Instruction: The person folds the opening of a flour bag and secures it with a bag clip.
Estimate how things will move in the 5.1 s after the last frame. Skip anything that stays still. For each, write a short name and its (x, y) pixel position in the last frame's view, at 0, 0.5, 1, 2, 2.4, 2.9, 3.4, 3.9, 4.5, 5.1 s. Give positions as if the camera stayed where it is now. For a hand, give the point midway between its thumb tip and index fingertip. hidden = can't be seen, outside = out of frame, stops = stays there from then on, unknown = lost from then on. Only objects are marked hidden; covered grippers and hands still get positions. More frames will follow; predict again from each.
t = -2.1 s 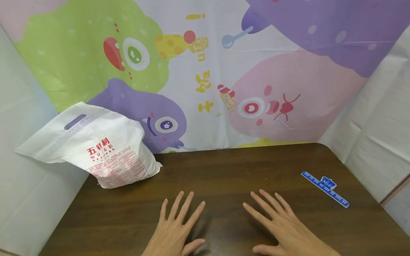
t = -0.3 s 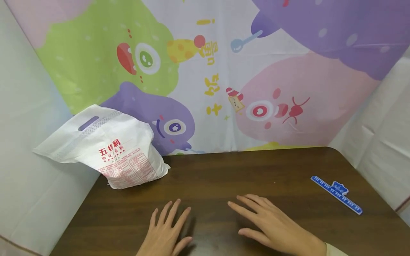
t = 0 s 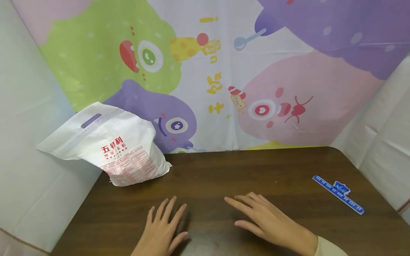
left hand: (187, 213) (172, 207) (169, 206) (165, 199) (161, 193) (144, 185) (133, 178) (125, 177) (115, 178) (117, 173)
right hand: (228, 207) (220, 200) (211, 195) (195, 183) (190, 181) (181, 176) (178, 172) (173, 162) (170, 157) (164, 158)

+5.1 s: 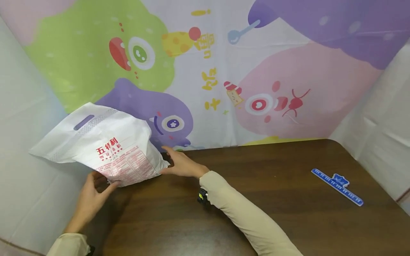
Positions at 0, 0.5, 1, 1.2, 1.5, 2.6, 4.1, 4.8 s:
left hand: (114, 174) (119, 169) (128, 169) (128, 169) (129, 170) (130, 170) (131, 171) (134, 173)
right hand: (162, 157) (156, 157) (152, 158) (151, 157) (149, 159) (148, 159) (150, 160) (150, 162)

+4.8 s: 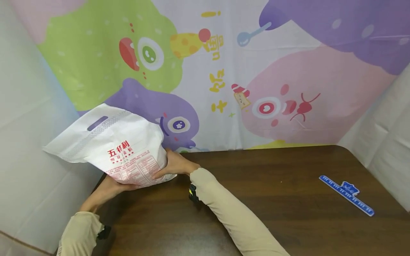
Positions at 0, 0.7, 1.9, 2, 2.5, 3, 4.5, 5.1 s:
white flour bag with red print: (119, 147) (123, 149) (128, 152) (128, 152) (130, 154) (133, 155) (140, 159) (145, 161)
left hand: (139, 172) (142, 175) (148, 179) (148, 180) (150, 181) (152, 183) (160, 188) (163, 190)
right hand: (155, 163) (159, 165) (167, 168) (168, 169) (171, 171) (174, 173) (183, 176) (187, 179)

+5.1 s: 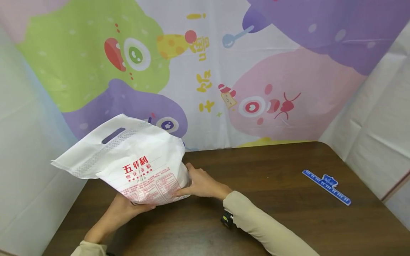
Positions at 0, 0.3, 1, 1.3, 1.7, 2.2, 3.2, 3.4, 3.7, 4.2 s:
white flour bag with red print: (135, 162) (137, 163) (145, 165) (150, 166) (154, 167) (158, 169) (166, 171) (169, 171) (173, 173) (180, 175)
left hand: (153, 190) (156, 192) (162, 194) (166, 195) (169, 196) (173, 197) (180, 199) (181, 200) (185, 201) (191, 204)
right hand: (177, 178) (180, 179) (187, 182) (191, 183) (196, 185) (199, 188) (206, 190) (208, 191) (212, 192) (219, 195)

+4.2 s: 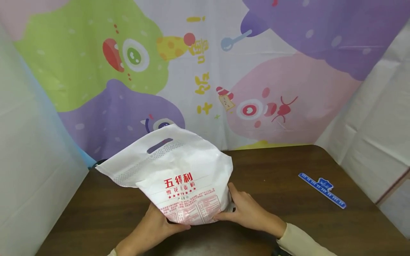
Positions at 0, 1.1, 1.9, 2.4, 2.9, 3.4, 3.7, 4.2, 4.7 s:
white flour bag with red print: (177, 176) (194, 181) (213, 183) (220, 186) (229, 188) stops
left hand: (188, 206) (202, 210) (218, 215) (222, 216) (229, 216) (229, 218) (228, 216) (226, 217) (219, 212)
right hand: (216, 197) (230, 198) (245, 205) (252, 209) (259, 213) stops

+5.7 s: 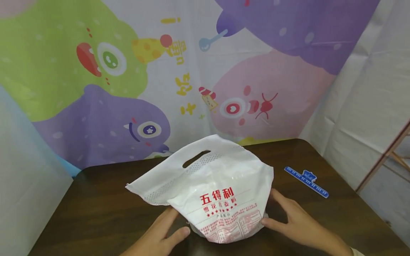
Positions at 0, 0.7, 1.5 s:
left hand: (188, 207) (174, 200) (173, 189)
right hand: (256, 198) (257, 172) (260, 173)

